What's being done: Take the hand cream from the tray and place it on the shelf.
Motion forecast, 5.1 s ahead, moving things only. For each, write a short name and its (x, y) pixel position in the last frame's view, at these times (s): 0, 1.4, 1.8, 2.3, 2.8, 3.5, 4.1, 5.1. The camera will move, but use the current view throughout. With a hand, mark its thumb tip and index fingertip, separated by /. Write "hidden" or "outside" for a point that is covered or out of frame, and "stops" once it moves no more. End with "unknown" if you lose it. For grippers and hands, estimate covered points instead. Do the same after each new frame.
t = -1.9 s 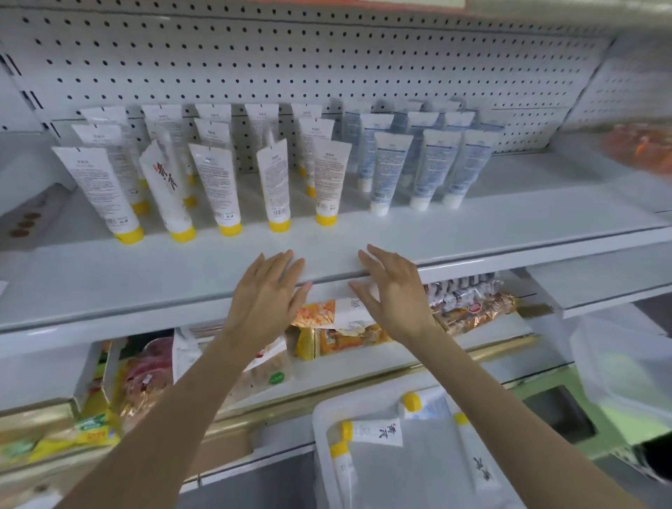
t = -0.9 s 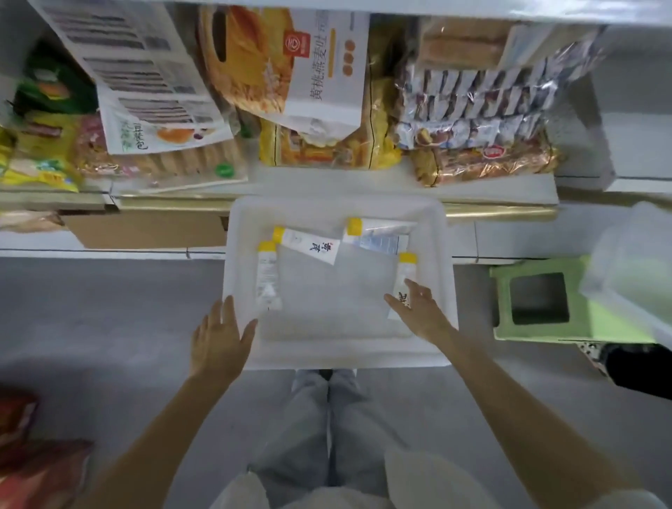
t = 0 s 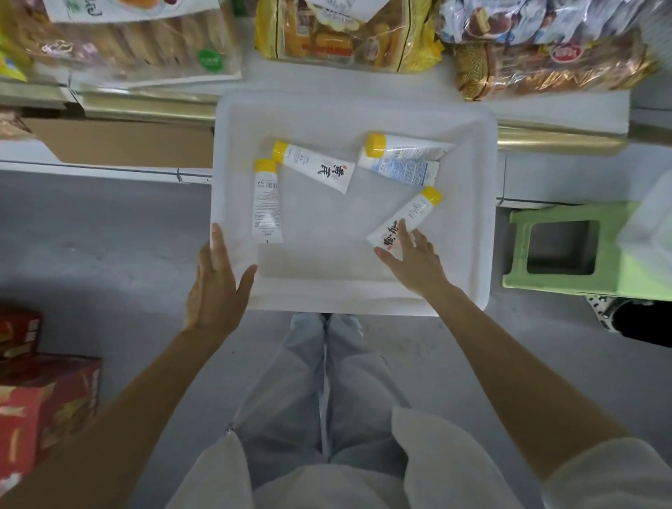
white hand cream tube with yellow cap: (404, 221) (325, 242) (244, 238) (187, 233) (158, 269) (130, 253) outside hidden
white hand cream tube with yellow cap: (267, 202) (267, 202) (267, 202) (267, 202) (263, 201) (247, 211) (223, 126) hidden
left hand: (251, 267)/(212, 226) (235, 245)/(210, 232) (188, 217)/(219, 221) (169, 207)/(201, 211) (160, 250)/(176, 244) (144, 250)/(152, 243) outside unknown
right hand: (378, 248)/(403, 218) (329, 247)/(346, 263) (234, 258)/(246, 260) (222, 228)/(223, 238) (259, 193)/(260, 210) (262, 225)/(262, 194) (241, 18)/(261, 41) unknown

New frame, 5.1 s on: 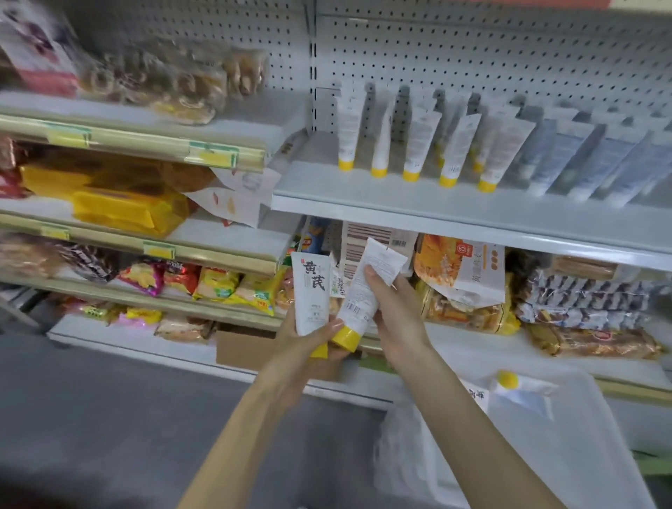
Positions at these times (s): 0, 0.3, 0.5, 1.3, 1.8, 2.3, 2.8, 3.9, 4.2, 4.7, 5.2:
white hand cream tube with yellow cap: (313, 301) (326, 259) (327, 238) (287, 167) (300, 170) (352, 156) (369, 163) (381, 156) stops
white hand cream tube with yellow cap: (366, 294) (379, 258) (384, 228) (344, 153) (344, 151) stops
left hand: (344, 325)/(328, 292) (355, 285)/(342, 258) (342, 243)/(341, 236) (288, 177)/(294, 174) (304, 185)/(304, 177) (355, 178)/(353, 172) (368, 172)/(370, 169) (347, 180)/(332, 172) (345, 183)/(331, 175) (339, 192)/(320, 170) (366, 303)/(353, 287)
right hand: (364, 270)/(366, 261) (369, 267)/(370, 256) (374, 238)/(375, 230) (340, 172)/(347, 154) (351, 166)/(356, 156) (355, 202)/(359, 190) (363, 203)/(368, 191) (368, 190)/(379, 172) (373, 188)/(381, 176) (375, 197)/(387, 179) (397, 335)/(415, 295)

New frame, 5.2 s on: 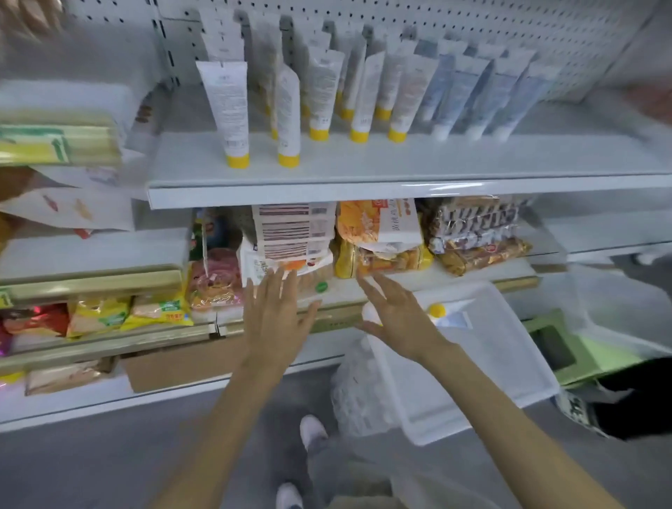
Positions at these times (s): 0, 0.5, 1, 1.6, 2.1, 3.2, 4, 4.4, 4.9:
white hand cream tube with yellow cap: (449, 309) (449, 309) (449, 309) (449, 309) (448, 312) (482, 344) (427, 339) (414, 338) (448, 287)
blue and white hand cream tube: (454, 321) (454, 321) (454, 321) (454, 321) (454, 321) (454, 321) (454, 321) (452, 335) (529, 305)
left hand: (314, 299)/(291, 281) (380, 351)/(357, 332) (406, 373)/(375, 379) (402, 375)/(378, 386) (398, 376)/(381, 387) (455, 329)/(458, 337) (433, 342)/(439, 358) (420, 342)/(426, 353) (459, 296)/(454, 292)
right hand: (354, 321)/(360, 272) (432, 360)/(439, 328) (491, 351)/(489, 334) (452, 318)/(453, 303) (444, 320)/(448, 309) (462, 338)/(481, 340) (444, 333)/(451, 331) (440, 349)/(448, 347) (509, 322)/(497, 307)

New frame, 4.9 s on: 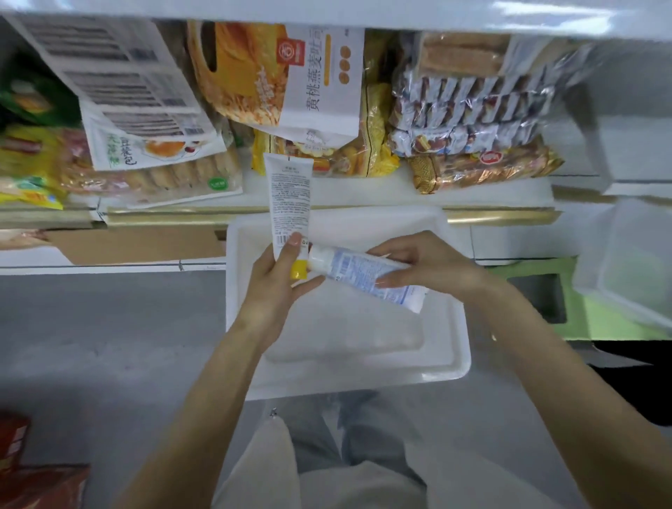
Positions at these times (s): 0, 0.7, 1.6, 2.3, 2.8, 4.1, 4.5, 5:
white hand cream tube with yellow cap: (291, 215) (342, 54) outside outside outside outside outside outside
blue and white hand cream tube: (368, 277) (615, 69) outside outside stops
left hand: (297, 233)/(306, 224) (419, 133)/(388, 82) outside outside outside outside outside (184, 201)/(176, 178)
right hand: (378, 287)/(367, 259) (560, 34)/(561, 24) outside outside outside outside outside (257, 206)/(283, 176)

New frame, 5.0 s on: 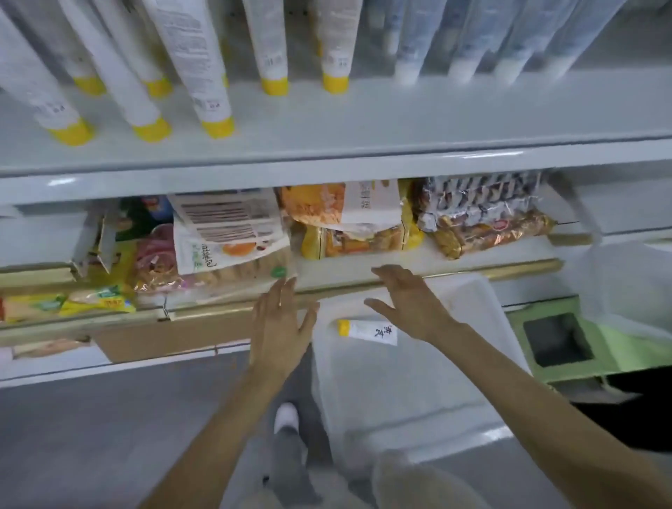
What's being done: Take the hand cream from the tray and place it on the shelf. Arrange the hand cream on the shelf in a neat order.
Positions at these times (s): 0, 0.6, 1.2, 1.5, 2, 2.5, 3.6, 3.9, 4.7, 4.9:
white hand cream tube with yellow cap: (369, 331) (361, 330) (372, 345) (380, 347) (377, 283) (363, 138) (283, 55) (279, 49) (272, 60) (272, 60)
left hand: (315, 301)/(292, 281) (339, 405)/(316, 407) (332, 414)/(324, 415) (332, 368)/(307, 356) (352, 295)/(355, 294) (315, 194)/(326, 182) (203, 191)/(183, 158) (207, 196)/(183, 158) outside outside
right hand: (366, 297)/(374, 269) (366, 338)/(368, 321) (366, 353)/(375, 337) (380, 359)/(384, 339) (396, 294)/(388, 246) (344, 162)/(334, 167) (264, 83)/(290, 43) (262, 78)/(286, 40) (301, 23)/(333, 3) outside

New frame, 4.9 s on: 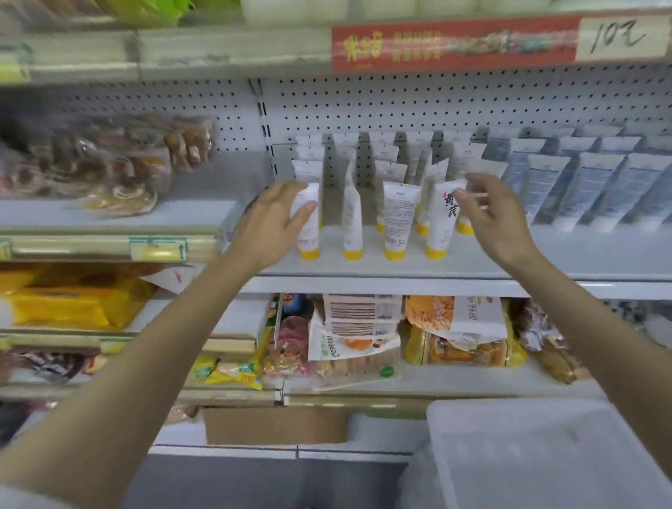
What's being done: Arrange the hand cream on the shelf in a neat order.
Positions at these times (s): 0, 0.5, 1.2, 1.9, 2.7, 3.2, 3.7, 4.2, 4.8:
white hand cream tube with yellow cap: (345, 142) (345, 142) (345, 142) (343, 146) (343, 150) (341, 157) (340, 156) stops
left hand: (310, 203)/(303, 186) (276, 133)/(280, 131) (292, 122)/(294, 127) (304, 121)/(309, 135) (310, 120)/(318, 139) (311, 117)/(319, 135) (306, 116)/(317, 135) (303, 115)/(314, 133) (296, 113)/(309, 133)
right hand: (458, 188)/(465, 173) (354, 140)/(361, 138) (352, 124)/(350, 128) (341, 132)/(342, 137) (338, 130)/(342, 133) (340, 138)/(341, 136) (332, 136)/(346, 135) (339, 136)/(353, 135) (336, 129)/(351, 130)

